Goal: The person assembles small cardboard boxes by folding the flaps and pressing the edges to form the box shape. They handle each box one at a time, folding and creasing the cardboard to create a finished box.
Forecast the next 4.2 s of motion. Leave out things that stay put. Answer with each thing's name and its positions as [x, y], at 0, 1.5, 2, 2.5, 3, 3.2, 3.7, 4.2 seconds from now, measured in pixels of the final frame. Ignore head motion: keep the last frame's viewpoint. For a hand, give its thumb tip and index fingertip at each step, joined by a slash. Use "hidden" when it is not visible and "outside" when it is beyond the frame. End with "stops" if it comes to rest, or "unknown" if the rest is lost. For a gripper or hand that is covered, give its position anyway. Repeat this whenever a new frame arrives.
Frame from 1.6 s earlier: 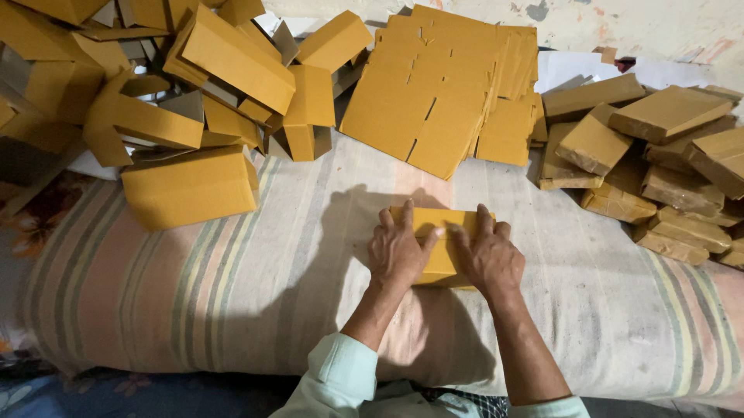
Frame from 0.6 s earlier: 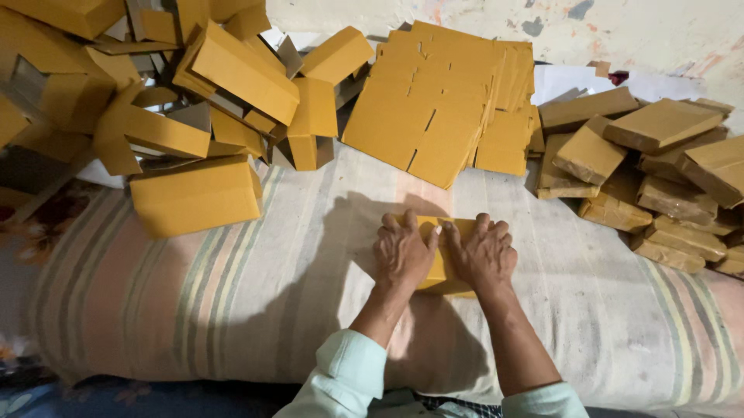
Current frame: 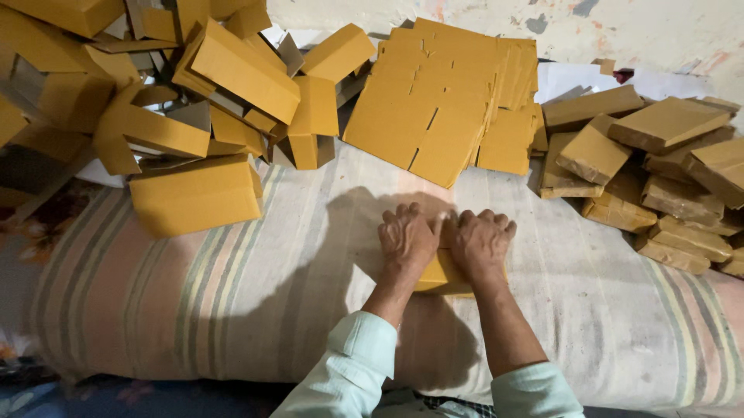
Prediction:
left hand: [438, 219]/[415, 215] [430, 261]/[425, 231] [433, 291]/[437, 242] [438, 269]/[443, 234] [441, 258]/[411, 225] [439, 252]/[423, 224] [445, 256]/[429, 227] [431, 225]/[415, 201]
right hand: [456, 214]/[466, 225] [462, 248]/[473, 219] [451, 283]/[456, 240] [451, 283]/[453, 241] [455, 259]/[472, 230] [460, 254]/[469, 230] [457, 253]/[465, 229] [443, 235]/[453, 213]

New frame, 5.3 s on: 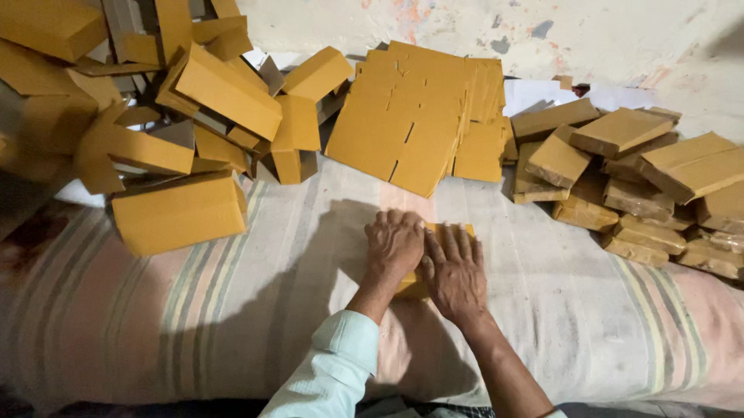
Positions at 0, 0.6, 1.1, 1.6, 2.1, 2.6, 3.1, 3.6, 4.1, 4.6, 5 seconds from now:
left hand: [419, 226]/[412, 224] [435, 300]/[420, 247] [447, 274]/[450, 229] [408, 251]/[393, 227] [408, 224]/[403, 216] [417, 225]/[392, 203] [418, 242]/[393, 218] [423, 243]/[396, 225] [414, 238]/[396, 222] [420, 241]/[395, 222] [414, 238]/[396, 222]
right hand: [428, 258]/[433, 228] [435, 254]/[440, 226] [461, 251]/[463, 229] [423, 258]/[428, 230] [418, 219]/[424, 220] [428, 241]/[457, 218] [434, 245]/[463, 224] [442, 237]/[464, 225] stops

